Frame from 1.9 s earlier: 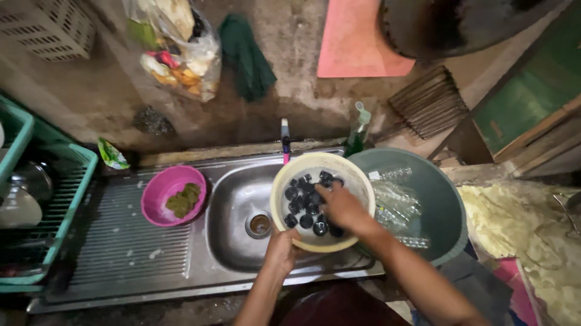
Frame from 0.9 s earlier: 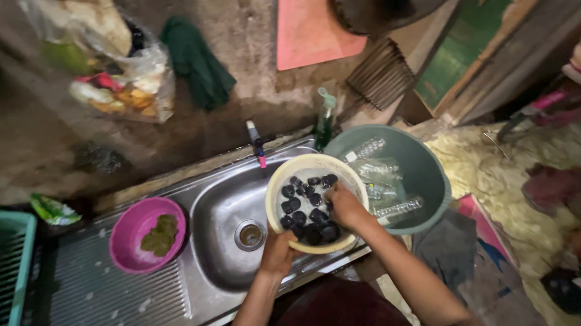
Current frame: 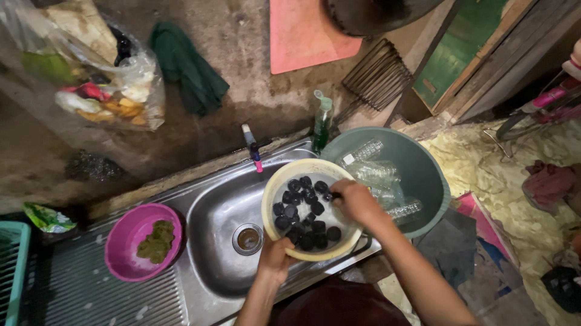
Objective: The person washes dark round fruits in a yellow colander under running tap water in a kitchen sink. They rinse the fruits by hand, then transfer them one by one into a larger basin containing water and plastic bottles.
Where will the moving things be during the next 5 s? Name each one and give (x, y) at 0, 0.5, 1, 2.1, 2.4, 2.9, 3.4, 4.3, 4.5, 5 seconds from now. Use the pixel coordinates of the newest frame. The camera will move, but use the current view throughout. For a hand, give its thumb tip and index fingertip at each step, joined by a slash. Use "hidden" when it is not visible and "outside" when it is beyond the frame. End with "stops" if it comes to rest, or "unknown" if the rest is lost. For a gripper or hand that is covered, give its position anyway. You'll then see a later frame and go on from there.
pale yellow plastic basin: (313, 209) (310, 209) (311, 209) (308, 209) (309, 205) (305, 203) stops
black bottle cap: hidden (325, 202) (355, 176) hidden hidden hidden hidden hidden hidden hidden
black bottle cap: hidden hidden hidden (330, 196) (338, 182) (365, 174) hidden hidden hidden hidden
black bottle cap: hidden hidden hidden hidden hidden hidden hidden (341, 176) (358, 164) hidden
left hand: (292, 245)/(284, 220) (289, 244)/(277, 215) (289, 243)/(277, 217) (288, 244)/(277, 217) (288, 243)/(275, 213) (285, 239)/(281, 221) stops
right hand: (338, 201)/(332, 190) (325, 211)/(317, 200) (352, 188)/(347, 174) (330, 201)/(324, 194) (333, 189)/(330, 178) (358, 173)/(361, 164) (324, 197)/(315, 187) (329, 181)/(327, 172) (351, 168)/(347, 161) (322, 217)/(313, 202)

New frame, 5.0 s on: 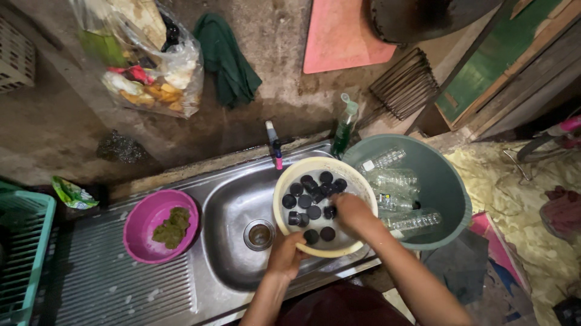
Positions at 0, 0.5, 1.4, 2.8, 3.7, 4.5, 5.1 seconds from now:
pale yellow plastic basin: (325, 206) (320, 206) (321, 206) (316, 205) stops
left hand: (304, 236)/(305, 221) (300, 236)/(300, 220) (300, 237)/(300, 223) (296, 236)/(295, 221) (296, 237)/(296, 222) (296, 236)/(293, 218) (297, 236)/(298, 225)
right hand: (342, 219)/(334, 204) (340, 198)/(332, 187) (329, 222)/(329, 214) (332, 211)/(325, 202) (325, 225)/(323, 223) (367, 192)/(360, 179) (331, 199)/(318, 191)

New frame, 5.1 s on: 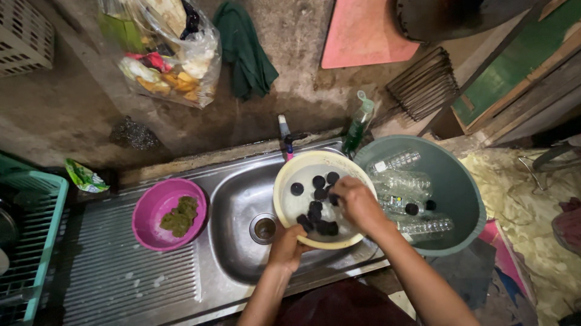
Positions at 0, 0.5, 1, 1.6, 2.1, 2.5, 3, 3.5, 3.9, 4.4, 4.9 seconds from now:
black bottle cap: (334, 198) (383, 173) (407, 197) stops
black bottle cap: hidden hidden hidden hidden hidden hidden hidden (333, 212) (363, 188) hidden hidden
right hand: (342, 196)/(328, 188) (383, 179)/(379, 165) (344, 222)/(342, 214) (343, 192)/(340, 194) (365, 191)/(359, 185) (341, 223)/(338, 210) (371, 190)/(367, 178) (333, 221)/(328, 214) (357, 196)/(351, 184) (349, 205)/(344, 194) (348, 201)/(338, 187)

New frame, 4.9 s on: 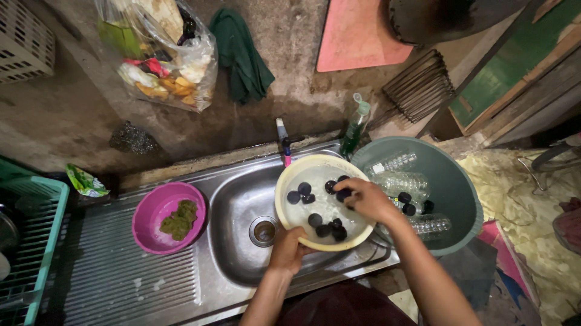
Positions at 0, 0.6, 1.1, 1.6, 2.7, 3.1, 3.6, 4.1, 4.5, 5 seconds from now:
black bottle cap: hidden hidden hidden hidden hidden (335, 210) (373, 176) hidden hidden hidden
right hand: (346, 203)/(335, 189) (355, 213)/(341, 198) (334, 206)/(338, 199) (363, 183)/(359, 184) (374, 176)/(379, 170) (334, 216)/(332, 203) (373, 188)/(368, 170) (327, 209)/(323, 194) (329, 199)/(327, 190) (367, 178)/(367, 174)

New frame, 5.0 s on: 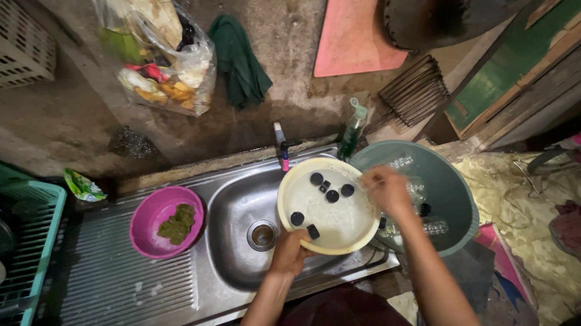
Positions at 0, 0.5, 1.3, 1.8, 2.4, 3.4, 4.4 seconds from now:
black bottle cap: hidden (332, 203) (349, 202) (367, 188) hidden hidden hidden
right hand: (365, 182)/(365, 178) (325, 213)/(323, 207) (353, 208)/(347, 195) (360, 196)/(355, 184) (344, 225)/(335, 219) (340, 217)/(333, 209) (343, 200)/(341, 187)

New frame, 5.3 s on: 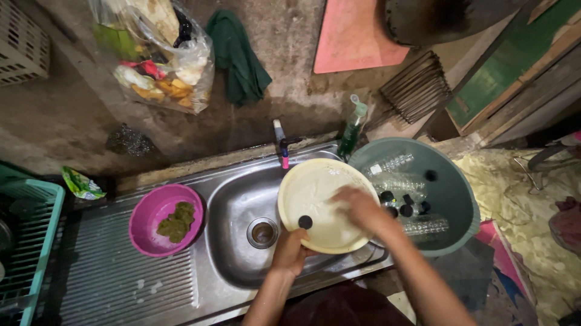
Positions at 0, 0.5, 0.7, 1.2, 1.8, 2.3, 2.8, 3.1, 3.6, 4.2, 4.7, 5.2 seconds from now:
pale yellow plastic basin: (329, 206) (331, 209) (328, 207) (320, 201) (280, 217) (238, 242) (257, 216) (276, 192) (236, 189) (282, 191) (248, 194) (236, 209)
pink plastic bowl with green scouring pad: (166, 220) (166, 220) (166, 220) (166, 220) (166, 220) (156, 215) (187, 204) (173, 214) (133, 218) (151, 219) (144, 217) (206, 202)
black bottle cap: (305, 222) (312, 215) (361, 182) hidden hidden hidden hidden hidden hidden hidden hidden hidden
left hand: (308, 234)/(311, 217) (308, 238)/(306, 212) (307, 236)/(308, 215) (297, 233)/(304, 217) (209, 237)/(222, 232) (180, 230)/(183, 227) (190, 229)/(196, 225) (187, 240)/(186, 237) (160, 244)/(157, 241) (174, 242)/(171, 239) (166, 246)/(164, 243) (193, 228)/(196, 227)
right hand: (336, 211)/(328, 200) (315, 218)/(305, 207) (363, 192)/(360, 176) (362, 188)/(364, 185) (310, 217)/(310, 212) (260, 225)/(262, 217) (287, 214)/(286, 207) (302, 199)/(302, 195) (260, 188)/(264, 175) (272, 206)/(269, 202) (276, 203)/(280, 197) (258, 205)/(263, 202)

